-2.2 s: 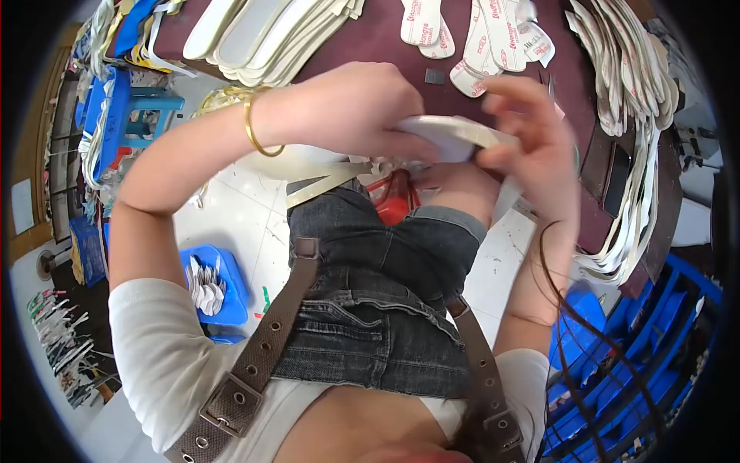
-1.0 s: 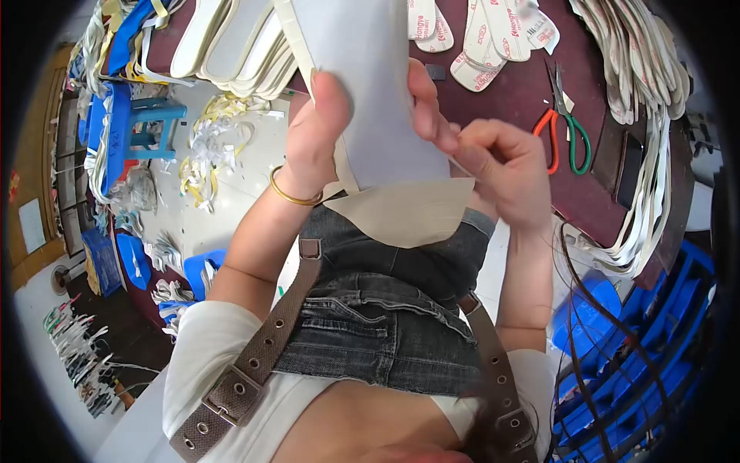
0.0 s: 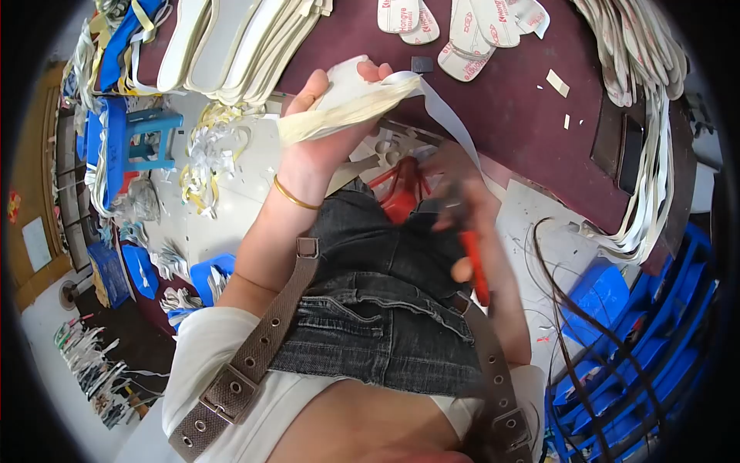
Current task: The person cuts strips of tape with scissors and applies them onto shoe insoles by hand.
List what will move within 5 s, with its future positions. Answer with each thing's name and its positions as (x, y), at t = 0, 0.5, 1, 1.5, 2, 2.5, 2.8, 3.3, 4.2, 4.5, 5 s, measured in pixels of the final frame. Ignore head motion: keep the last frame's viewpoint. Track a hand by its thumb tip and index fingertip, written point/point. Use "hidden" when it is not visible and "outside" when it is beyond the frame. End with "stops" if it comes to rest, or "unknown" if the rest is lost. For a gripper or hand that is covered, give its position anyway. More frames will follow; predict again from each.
red and green handled scissors: (468, 237) (520, 141) (584, 95) stops
white insole with cream toe cover: (347, 98) (341, 133) (360, 120) (391, 161) (398, 172) (486, 119) (453, 127) (218, 46) (229, 58) stops
cream tape strip: (451, 119) (464, 180) (464, 180) (464, 180) hidden hidden hidden (451, 175) (446, 195) (322, 161) (402, 150)
left hand: (329, 76)/(368, 63) (303, 74)/(349, 74) (387, 94)/(392, 68) (321, 23)/(430, 55) (381, 57)/(434, 65) (440, 170)/(446, 157) (442, 143)/(446, 127) (228, 45)/(218, 6) (347, 113)/(347, 107) (263, 67)/(290, 61) outside
right hand: (457, 227)/(453, 177) (484, 137)/(499, 114) (475, 122)/(459, 138) (418, 206)/(413, 225) (422, 195)/(414, 180) (550, 118)/(501, 90) (507, 108)/(471, 91) (466, 183)/(467, 176) (446, 195)/(451, 162) (372, 225)/(367, 181) (411, 37)/(419, 36)

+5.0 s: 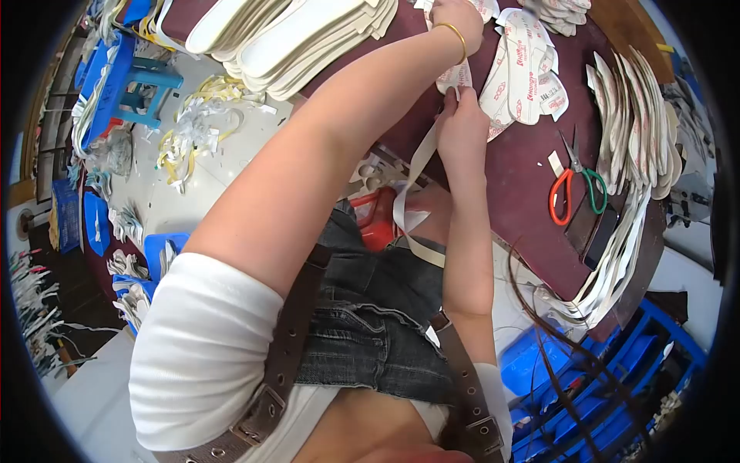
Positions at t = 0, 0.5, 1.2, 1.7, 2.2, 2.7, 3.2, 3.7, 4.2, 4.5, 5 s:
white insole with cream toe cover: (457, 49) (384, 149) (381, 167) (402, 156) (397, 105) (414, 235) (413, 198) (416, 190) (400, 174) (417, 184) (397, 82)
cream tape strip: (407, 191) (402, 229) (405, 218) (424, 229) (400, 226) (484, 255) (484, 219) (453, 179) (454, 211) (450, 267) (510, 91)
left hand: (485, 25)/(463, 10) (391, 117)/(405, 118) (388, 154)/(397, 138) (418, 137)/(427, 136) (412, 107)/(424, 103) (459, 248)/(458, 204) (428, 220)/(418, 197) (449, 152)/(449, 155) (386, 120)/(454, 142) (434, 101)/(481, 156) (391, 46)/(427, 51)
right hand: (451, 92)/(457, 92) (440, 143)/(434, 138) (424, 166)/(418, 168) (432, 151)/(423, 176) (415, 184)/(413, 195) (482, 221)/(479, 217) (486, 228)/(498, 220) (445, 186)/(445, 189) (458, 190)/(450, 189) (446, 211)/(439, 207) (571, 201)/(585, 194)

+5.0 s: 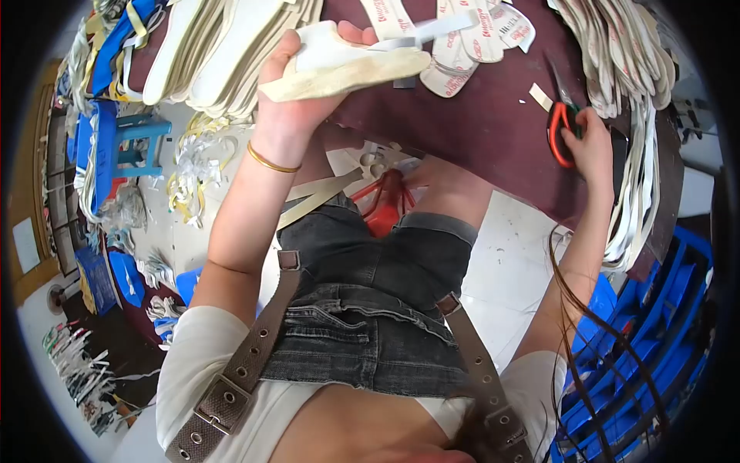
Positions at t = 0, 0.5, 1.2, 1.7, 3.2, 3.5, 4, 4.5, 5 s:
red and green handled scissors: (565, 118) (426, 133) (563, 95) stops
white insole with cream toe cover: (338, 64) (341, 52) (381, 103) (408, 148) (234, 45) (242, 53) (220, 38) (196, 78) (196, 78)
cream tape strip: (439, 28) (437, 29) (415, 38) (415, 38) (372, 64) (517, 242) hidden hidden hidden
cream tape strip: (318, 194) (318, 194) (318, 194) (318, 194) (318, 194) (318, 194) (318, 194) (295, 209) (399, 213)
left hand: (299, 34)/(342, 23) (301, 35)/(346, 25) (371, 68)/(378, 41) (366, 40)/(435, 55) (241, 77)/(231, 53) (275, 183)/(272, 175) (204, 65)/(181, 31) (299, 194)/(306, 178) (265, 194)/(272, 192)
right hand: (568, 132)/(582, 121) (421, 132)/(388, 118) (445, 148)/(445, 152) (425, 174)/(413, 199) (344, 92)/(353, 78) (532, 267)/(536, 261) (375, 231)/(369, 200) (314, 194)/(310, 182) (625, 305)/(627, 293)

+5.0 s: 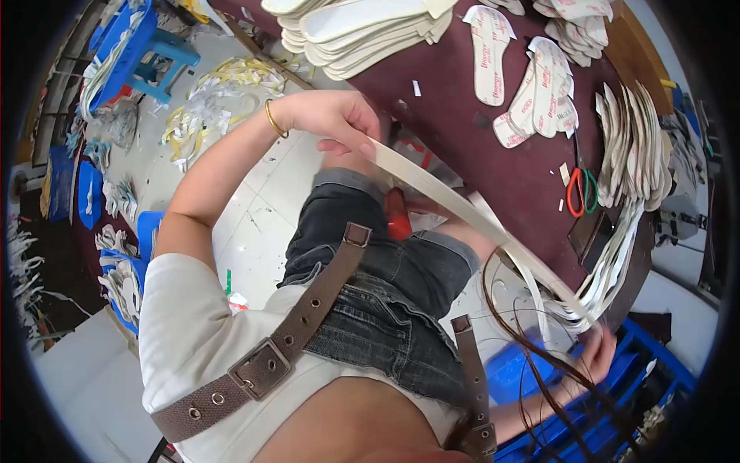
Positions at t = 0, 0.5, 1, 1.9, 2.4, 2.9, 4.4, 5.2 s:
red and green handled scissors: (579, 179) (579, 179) (579, 179) (579, 179) (579, 179) (579, 179) (489, 248) (457, 241)
cream tape strip: (474, 218) (502, 215) (509, 212) (381, 239) (438, 240) (497, 222) (406, 198) (424, 205)
white tape backing strip: hidden hidden hidden (566, 374) (527, 353) hidden hidden hidden
left hand: (370, 155)/(367, 157) (466, 212)/(482, 195) (464, 211)/(470, 213) (179, 114)/(181, 117) (393, 215)/(410, 193) (368, 175)/(363, 170) (404, 197)/(404, 201) (420, 206)/(417, 212)
right hand: (597, 334)/(599, 327) (477, 205)/(466, 203) (468, 215)/(462, 215) (632, 388)/(633, 390) (560, 368)/(558, 370) (585, 296)/(578, 287) (476, 246)/(469, 234) (443, 252)/(432, 230)

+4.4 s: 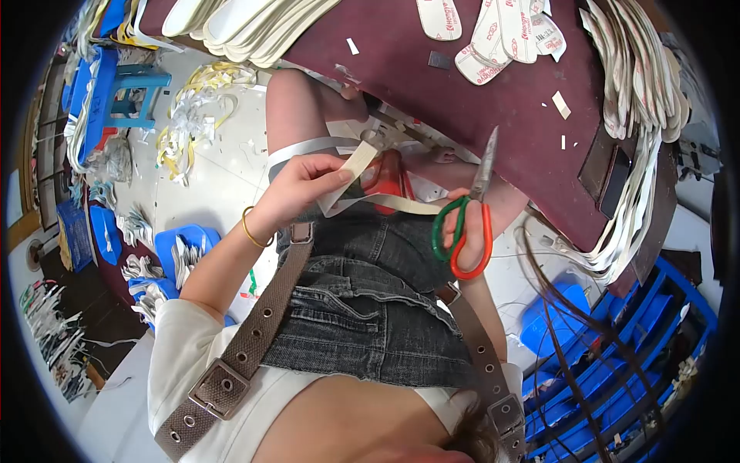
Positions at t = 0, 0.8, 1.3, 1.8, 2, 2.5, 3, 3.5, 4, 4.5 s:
red and green handled scissors: (472, 211) (422, 212) (583, 113) stops
white insole with cream toe cover: (437, 12) (437, 12) (437, 12) (409, 43) (379, 118) (381, 114) (379, 106) (404, 73) (436, 67) (418, 128)
cream tape strip: (353, 174) (371, 181) (443, 138) (447, 162) (439, 166) (432, 190) (421, 211) (435, 179) (446, 205) (562, 173)
left hand: (352, 172)/(357, 175) (370, 179)/(371, 185) (456, 120)/(459, 127) (415, 9)/(428, 8) (392, 88)/(404, 83) (396, 97)/(391, 80) (392, 82)/(394, 71) (420, 88)/(428, 80) (443, 45)/(458, 62) (495, 152)/(477, 116)
right hand: (457, 209)/(449, 196) (409, 227)/(403, 198) (491, 140)/(501, 114) (462, 120)/(461, 110) (438, 104)/(437, 97) (429, 117)/(421, 114) (407, 132)/(409, 135) (443, 78)/(435, 91) (463, 154)/(458, 157) (589, 182)/(604, 159)

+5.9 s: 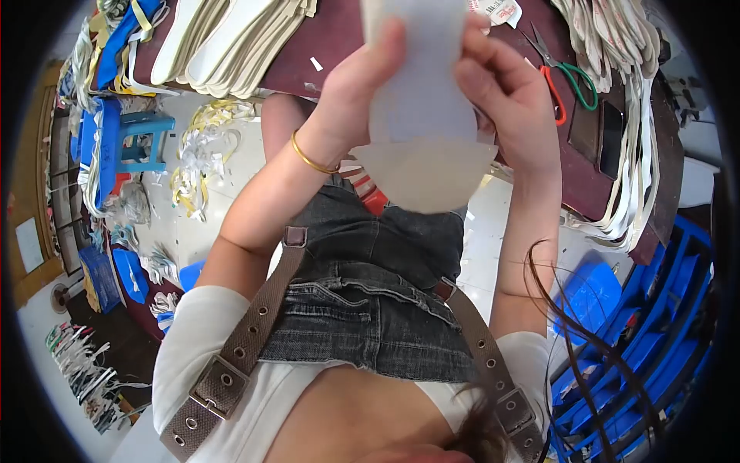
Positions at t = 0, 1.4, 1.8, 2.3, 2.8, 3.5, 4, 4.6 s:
red and green handled scissors: (560, 78) (405, 179) (523, 90) (540, 75) stops
white insole with cream toe cover: (422, 98) (336, 124) (342, 114) (354, 103) (384, 150) (432, 123) (421, 125) (210, 59)
cream tape strip: (491, 162) (426, 153) (455, 170) hidden hidden hidden hidden (409, 202)
left hand: outside/(462, 23) (298, 77)/(337, 74) (297, 67)/(334, 53) (363, 81)/(369, 61) (339, 30)/(412, 57) (401, 123)/(419, 120) (382, 152)/(404, 152) (383, 160)/(403, 181)
right hand: (471, 54)/(463, 53) (383, 194)/(378, 156) (512, 99)/(531, 78) (410, 133)/(416, 149) (396, 188)/(387, 203) (480, 106)/(452, 89) (438, 110)/(424, 98) (407, 216)/(406, 210)

